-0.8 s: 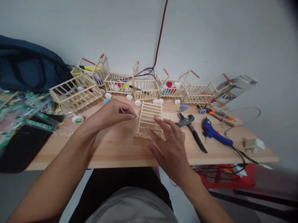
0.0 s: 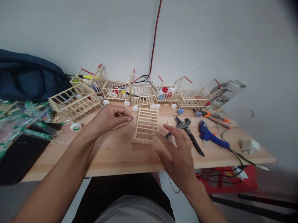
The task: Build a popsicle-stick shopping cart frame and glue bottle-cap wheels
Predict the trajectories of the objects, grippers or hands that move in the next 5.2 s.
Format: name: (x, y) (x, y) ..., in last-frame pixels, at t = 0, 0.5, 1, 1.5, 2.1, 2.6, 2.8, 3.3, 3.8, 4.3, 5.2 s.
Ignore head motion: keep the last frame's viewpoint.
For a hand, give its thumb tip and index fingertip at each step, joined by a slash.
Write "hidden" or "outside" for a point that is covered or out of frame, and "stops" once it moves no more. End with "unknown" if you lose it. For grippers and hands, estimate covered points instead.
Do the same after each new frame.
left hand: (133, 119)/(132, 120) (139, 145)/(147, 134) (143, 152)/(151, 138) (142, 150)/(151, 138) (134, 145)/(142, 129) (128, 135)/(130, 119) (123, 117)/(128, 115) (123, 115)/(125, 107) (127, 133)/(131, 116) (137, 140)/(137, 121) (130, 131)/(134, 117)
right hand: (160, 147)/(158, 134) (170, 144)/(168, 132) (157, 152)/(156, 136) (155, 152)/(155, 136) (152, 152)/(154, 136) (167, 140)/(167, 124) (182, 125)/(168, 119) (170, 130)/(172, 113) (136, 148)/(145, 123) (135, 146)/(143, 121) (145, 133)/(149, 113)

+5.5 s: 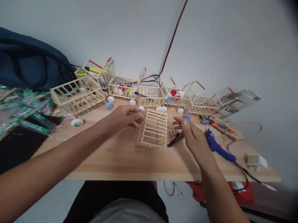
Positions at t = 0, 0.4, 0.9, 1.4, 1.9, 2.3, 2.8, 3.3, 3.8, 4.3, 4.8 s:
wooden stick basket frame without wheels: (154, 128) (154, 127) (151, 126) (151, 127) (151, 128) (148, 128) stops
left hand: (145, 114)/(144, 115) (150, 118)/(145, 118) (147, 119)/(141, 119) (145, 119)/(140, 119) (141, 114)/(139, 119) (139, 114)/(140, 118) (140, 114)/(138, 120) (141, 114)/(138, 121) (140, 115)/(137, 121) (144, 118)/(140, 119) (144, 119)/(140, 120)
right hand: (183, 122)/(174, 118) (173, 120)/(161, 125) (159, 117)/(160, 123) (156, 119)/(161, 123) (163, 123)/(165, 113) (145, 138)/(146, 121) (142, 138)/(146, 118) (141, 133)/(145, 113) (142, 138)/(146, 116) (142, 147)/(146, 122) (142, 157)/(145, 130)

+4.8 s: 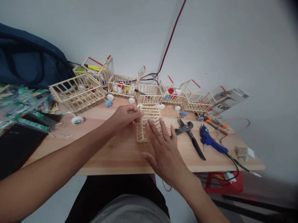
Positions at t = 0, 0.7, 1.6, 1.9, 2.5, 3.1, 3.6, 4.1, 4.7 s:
wooden stick basket frame without wheels: (149, 124) (150, 123) (150, 124) (149, 124) (150, 124) (150, 123) (152, 124) (153, 123) (155, 115)
left hand: (145, 115)/(141, 117) (147, 116)/(141, 115) (146, 117)/(141, 115) (147, 117)/(141, 115) (146, 118)/(141, 115) (147, 117)/(141, 115) (145, 113)/(140, 116) (146, 110)/(140, 116) (144, 104)/(143, 109)
right hand: (144, 151)/(147, 126) (154, 151)/(157, 128) (145, 144)/(147, 123) (141, 153)/(143, 126) unknown

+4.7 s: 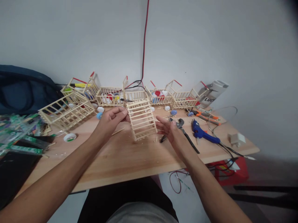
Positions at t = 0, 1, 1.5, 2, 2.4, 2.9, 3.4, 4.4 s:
wooden stick basket frame without wheels: (141, 120) (145, 116) (148, 122) (149, 125) (152, 124) (155, 124) (151, 128) (141, 132)
left hand: (128, 112)/(128, 117) (129, 120)/(133, 121) (128, 134)/(143, 131) (128, 137)/(141, 136) (129, 139)/(140, 138) (131, 138)/(142, 128) (127, 143)/(136, 130) (118, 143)/(127, 134)

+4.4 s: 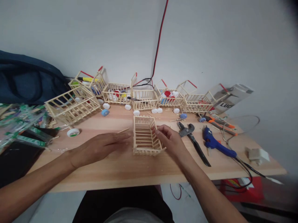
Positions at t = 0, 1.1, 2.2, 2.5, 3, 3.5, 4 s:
wooden stick basket frame without wheels: (146, 135) (148, 134) (151, 134) (150, 136) (152, 127) (152, 128) (149, 130)
left hand: (120, 145)/(131, 136) (139, 150)/(140, 151) (135, 126)/(134, 115) (142, 132)/(143, 124) (141, 131)/(140, 110) (134, 133)/(142, 122) (130, 142)/(142, 138)
right hand: (155, 130)/(154, 133) (156, 118)/(154, 124) (167, 114)/(164, 120) (167, 114)/(163, 118) (177, 115)/(167, 108) (166, 136)/(165, 128) (162, 146)/(161, 138)

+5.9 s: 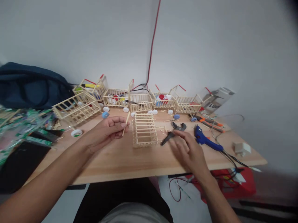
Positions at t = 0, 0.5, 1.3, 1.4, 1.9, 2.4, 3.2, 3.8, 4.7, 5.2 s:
thin wooden stick: (126, 123) (131, 111) (130, 114) (131, 114) (131, 115) (145, 149) (164, 150) (161, 152) (145, 157) (138, 156)
blue hot glue gun: (205, 139) (205, 139) (205, 138) (214, 134) (244, 145) (214, 152) (192, 143) (190, 143) (187, 149) (187, 150)
left hand: (130, 125)/(129, 125) (135, 113)/(133, 112) (134, 115)/(133, 116) (133, 115)/(133, 116) (134, 116)/(132, 114) (150, 143)/(151, 147) (169, 148)/(171, 147) (166, 150)/(169, 143) (152, 158)/(149, 159) (144, 155)/(142, 157)
right hand: (178, 141)/(175, 132) (206, 139)/(206, 136) (207, 141)/(208, 136) (211, 138)/(214, 134) (229, 146)/(220, 141) (202, 155)/(193, 151) (182, 147)/(174, 145) (180, 147)/(171, 143) (177, 154)/(169, 146) (177, 155)/(169, 148)

